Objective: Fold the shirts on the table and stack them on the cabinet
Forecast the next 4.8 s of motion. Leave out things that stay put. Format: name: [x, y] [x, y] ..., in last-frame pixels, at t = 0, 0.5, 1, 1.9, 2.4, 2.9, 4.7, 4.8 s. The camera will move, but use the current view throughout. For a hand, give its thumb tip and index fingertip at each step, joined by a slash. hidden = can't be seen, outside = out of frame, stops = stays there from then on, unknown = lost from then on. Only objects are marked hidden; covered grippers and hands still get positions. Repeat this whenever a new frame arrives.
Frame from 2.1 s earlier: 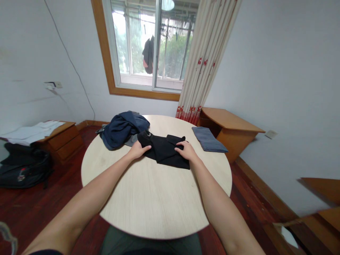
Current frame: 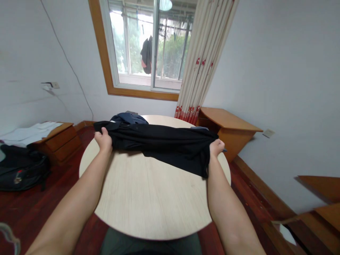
black polo shirt with striped sleeve: [159, 144] [159, 154] [161, 155] [132, 110] [128, 120] [133, 123] stops
gray polo shirt with black collar: [201, 128] [201, 128] [201, 128] [201, 128] [201, 128] [207, 138] [170, 150] [170, 149]
left hand: [103, 127]/[105, 128] [126, 130]/[121, 125] [151, 165]/[153, 145] [124, 103]/[123, 102] [142, 126]/[143, 127] [142, 142]/[146, 143] [161, 158]/[161, 157] [160, 155]/[160, 155]

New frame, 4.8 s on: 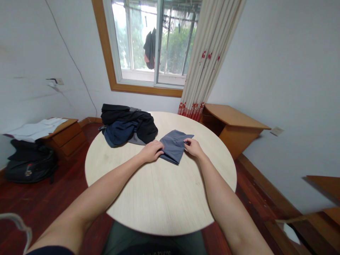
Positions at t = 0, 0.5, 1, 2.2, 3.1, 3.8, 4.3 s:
gray polo shirt with black collar: [174, 146] [162, 149] [166, 151] [176, 171] [165, 165] [165, 170] [169, 151]
left hand: [164, 151]/[164, 151] [147, 132]/[147, 135] [156, 145]/[160, 138] [161, 165]/[169, 159] [132, 125]/[132, 128] [160, 154]/[161, 150] [132, 125]/[131, 123]
right hand: [183, 144]/[182, 144] [181, 143]/[178, 142] [182, 144]/[181, 139] [186, 138]/[184, 138] [180, 142]/[180, 141] [169, 160]/[166, 151] [189, 134]/[189, 132]

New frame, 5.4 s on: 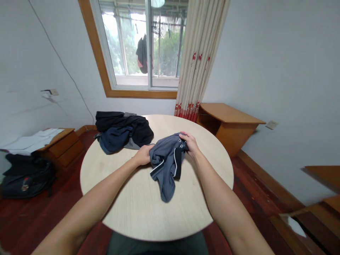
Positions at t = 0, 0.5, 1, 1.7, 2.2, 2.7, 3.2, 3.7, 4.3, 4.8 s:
black polo shirt with striped sleeve: [133, 124] [133, 124] [133, 124] [133, 124] [133, 124] [133, 124] [133, 124] [133, 124] [133, 124] [146, 120]
gray polo shirt with black collar: [167, 161] [166, 144] [137, 135] [118, 129] stops
left hand: [158, 156]/[160, 153] [156, 102]/[159, 93] unknown
right hand: [177, 135]/[179, 132] [174, 142]/[173, 143] [172, 146]/[171, 147] [170, 148]/[169, 149] [167, 141]/[170, 145] [166, 142]/[169, 145] [167, 144]/[170, 149] [168, 146]/[168, 149] [171, 144]/[172, 147] [169, 145]/[168, 139]

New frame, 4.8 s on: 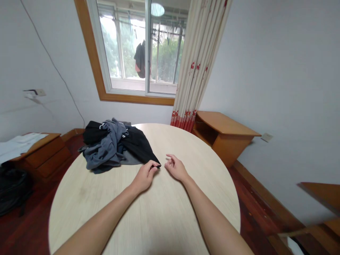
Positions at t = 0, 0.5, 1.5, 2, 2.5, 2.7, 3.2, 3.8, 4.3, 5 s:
black polo shirt with striped sleeve: [140, 145] [143, 157] [174, 154] [187, 159] [186, 158] [186, 158] [186, 157] [172, 168] [169, 166] [155, 188]
gray polo shirt with black collar: [107, 146] [107, 146] [111, 136] [104, 143] [101, 150] stops
left hand: [157, 166]/[159, 167] [170, 183]/[171, 182] [115, 135]/[116, 132] [119, 134]/[114, 129] [136, 157]/[131, 145] [133, 161]/[130, 147] [135, 166]/[138, 155] [139, 159]/[143, 156] [135, 154]/[138, 154] [149, 159]/[149, 156]
right hand: [166, 165]/[165, 156] [156, 172]/[152, 169] [223, 155]/[218, 151] [195, 151]/[196, 147] [181, 162]/[185, 155] [183, 161]/[186, 155] [183, 161]/[185, 161] [178, 158]/[177, 159] [197, 146]/[196, 147] [174, 166]/[173, 161]

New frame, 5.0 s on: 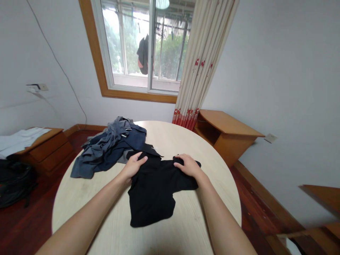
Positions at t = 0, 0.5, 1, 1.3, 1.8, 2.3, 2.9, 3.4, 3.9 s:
black polo shirt with striped sleeve: [155, 186] [140, 206] [144, 205] [148, 195] [147, 197] [167, 190] [177, 166] [172, 163] [162, 163]
left hand: [150, 157]/[150, 154] [144, 153]/[146, 152] [148, 158]/[154, 155] [143, 152]/[146, 152] [132, 150]/[133, 150] [139, 143]/[137, 142] [166, 179]/[169, 165] [165, 187]/[171, 185] [154, 178]/[153, 180]
right hand: [175, 164]/[174, 159] [165, 170]/[163, 164] [162, 168]/[160, 158] [182, 148]/[182, 150] [181, 175]/[182, 172] [213, 146]/[216, 144] [181, 164]/[182, 158] [177, 181]/[172, 174] [166, 180]/[167, 172]

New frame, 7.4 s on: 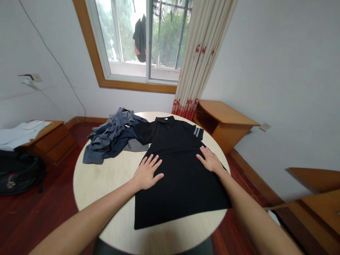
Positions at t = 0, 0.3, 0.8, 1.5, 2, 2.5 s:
left hand: [164, 175]/[162, 161] [163, 176]/[163, 162] [164, 178]/[163, 164] [159, 164]/[158, 162] [145, 134]/[143, 131] [130, 125]/[131, 121]
right hand: [197, 155]/[200, 148] [179, 156]/[179, 147] [188, 151]/[190, 145] [196, 157]/[200, 152] [191, 151]/[191, 148] [191, 151]/[191, 148]

